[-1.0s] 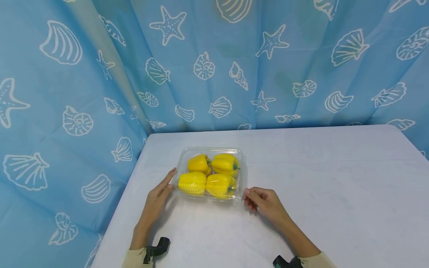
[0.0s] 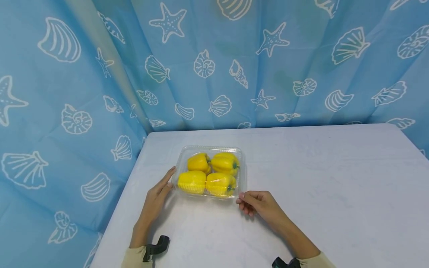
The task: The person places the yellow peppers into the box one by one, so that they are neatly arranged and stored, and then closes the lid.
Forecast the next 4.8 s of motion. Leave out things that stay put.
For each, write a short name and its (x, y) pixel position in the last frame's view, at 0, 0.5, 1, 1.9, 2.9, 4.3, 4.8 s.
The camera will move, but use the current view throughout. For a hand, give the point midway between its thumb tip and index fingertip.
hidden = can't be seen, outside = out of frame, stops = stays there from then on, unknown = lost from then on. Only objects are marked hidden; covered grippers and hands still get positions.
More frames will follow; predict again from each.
left hand: (178, 174) (178, 174) (178, 174) (178, 174) (178, 174) (176, 177) (178, 185)
right hand: (241, 196) (241, 197) (240, 198) (242, 194) (244, 181) stops

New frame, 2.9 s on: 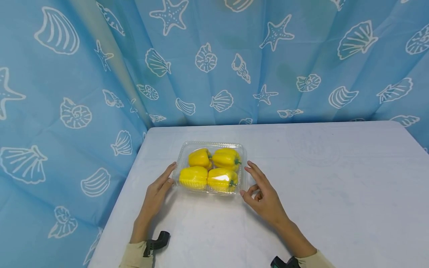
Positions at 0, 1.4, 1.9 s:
left hand: (178, 170) (176, 174) (178, 181)

